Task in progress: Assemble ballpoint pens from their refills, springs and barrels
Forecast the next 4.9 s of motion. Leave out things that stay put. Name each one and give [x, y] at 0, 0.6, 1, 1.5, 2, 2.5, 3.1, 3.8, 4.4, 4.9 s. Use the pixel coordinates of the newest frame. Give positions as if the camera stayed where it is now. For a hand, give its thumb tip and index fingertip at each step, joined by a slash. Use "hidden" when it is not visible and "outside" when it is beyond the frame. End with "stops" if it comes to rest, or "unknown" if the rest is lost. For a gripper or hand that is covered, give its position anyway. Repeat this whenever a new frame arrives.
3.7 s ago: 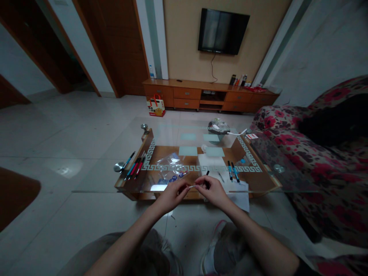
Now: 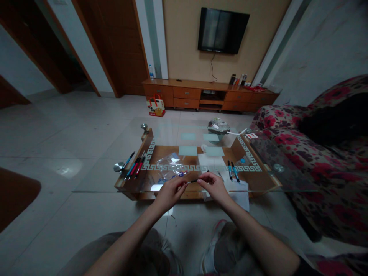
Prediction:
left hand: [187, 185]/[189, 185] [188, 189]/[189, 187] [189, 189]/[188, 189] [189, 190]/[189, 191] [189, 191]/[189, 192] [189, 191]/[189, 191] [189, 191]/[189, 191] [189, 192]/[191, 192] [189, 193]/[190, 193] [188, 189]/[191, 187]
right hand: [198, 181]/[200, 179] [197, 186]/[196, 183] [197, 186]/[195, 183] [196, 187]/[194, 184] [196, 184]/[196, 192] [197, 185]/[198, 190] [197, 188]/[196, 185] [196, 187]/[196, 190] [196, 189]/[194, 192] [199, 181]/[199, 184]

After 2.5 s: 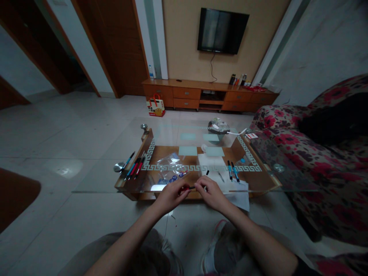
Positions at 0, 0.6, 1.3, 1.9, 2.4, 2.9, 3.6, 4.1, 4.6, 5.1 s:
red pen barrel: [184, 189] [184, 190] [185, 191] [185, 191] [187, 186] [192, 181] [191, 179] [185, 174] [182, 175] [183, 175]
dark pen front tube: [193, 188] [194, 188] hidden hidden [195, 183] [204, 174] [202, 173] [195, 167] [192, 167] [192, 168]
left hand: [189, 191]/[189, 191] [189, 192]/[189, 192] [189, 192]/[191, 192] [189, 193]/[190, 193] [188, 189]/[191, 187] [188, 189]/[193, 183] [187, 186]/[191, 181] [183, 181]/[185, 176] stops
right hand: [197, 185]/[198, 190] [197, 188]/[196, 185] [196, 187]/[196, 190] [196, 189]/[194, 192] [199, 181]/[199, 184] [208, 170]/[205, 174] [207, 171]/[202, 170] [215, 167]/[212, 169] [211, 178]/[207, 171] [207, 184]/[205, 171]

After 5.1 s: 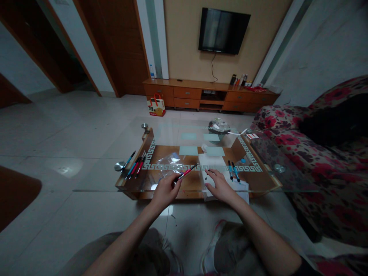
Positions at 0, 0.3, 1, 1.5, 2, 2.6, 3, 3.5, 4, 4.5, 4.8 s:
red pen barrel: [183, 175] [184, 175] [188, 175] [188, 176] [189, 177] [189, 177] [190, 178] stops
dark pen front tube: [193, 168] [194, 168] [198, 169] [199, 170] [200, 171] [201, 172] [200, 174] hidden hidden hidden hidden
black pen grip sleeve: [207, 172] [208, 171] [208, 169] [209, 168] [210, 168] [209, 168] [207, 171] [205, 172] [203, 175] [201, 177] [201, 179]
right hand: [208, 184]/[206, 171] [212, 176]/[208, 167] [213, 169]/[211, 166] [215, 168]/[211, 166] [217, 167]/[213, 165] [215, 168]/[212, 166] [213, 169]/[210, 167] [210, 171]/[209, 167] [207, 175]/[205, 169] [205, 177]/[203, 174] [204, 179]/[203, 176]

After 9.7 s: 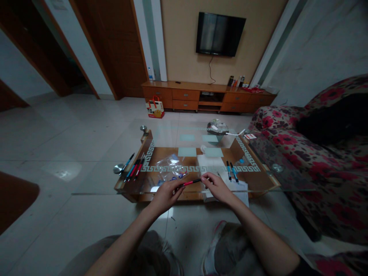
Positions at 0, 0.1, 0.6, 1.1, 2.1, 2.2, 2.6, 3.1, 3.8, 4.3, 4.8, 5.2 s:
red pen barrel: [187, 183] [187, 183] [188, 185] [189, 185] [187, 189] [187, 189] [193, 178] [195, 183] [198, 181] [205, 175] [237, 166] [236, 172]
black pen grip sleeve: [196, 180] [196, 180] [198, 183] [199, 183] [195, 185] [195, 185] [202, 175] [202, 177] [203, 172] [212, 168] [235, 161] [233, 165]
small pen tip cone: [201, 179] [201, 179] [203, 182] [204, 183] hidden hidden hidden hidden [207, 168] [216, 164] hidden hidden
left hand: [184, 188]/[188, 185] [184, 188]/[188, 185] [184, 188]/[189, 184] [185, 190]/[188, 186] [186, 192]/[184, 196] [186, 192]/[183, 198] [183, 184]/[188, 176] [187, 196]/[192, 192] [188, 197]/[194, 192] [189, 197]/[194, 184] [183, 183]/[186, 182] [183, 183]/[186, 183]
right hand: [202, 178]/[202, 183] [203, 178]/[203, 182] [203, 178]/[204, 185] [203, 178]/[204, 187] [199, 184]/[198, 185] [198, 185]/[198, 185] [206, 175]/[204, 175] [204, 177]/[202, 178] [199, 182]/[197, 183] [206, 175]/[203, 173] [239, 169]/[239, 168] [236, 171]/[238, 173]

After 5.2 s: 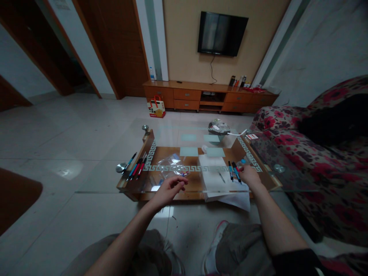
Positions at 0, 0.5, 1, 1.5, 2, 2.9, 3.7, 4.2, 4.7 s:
red pen with black grip: [141, 169] [141, 169] [141, 164] [143, 165] [187, 180] [191, 179] stops
left hand: [185, 183]/[188, 182] [160, 171]/[161, 169] [144, 173]/[145, 174] [145, 170]/[147, 165] [178, 179]/[180, 179] [181, 181]/[182, 176] [181, 179]/[183, 177] stops

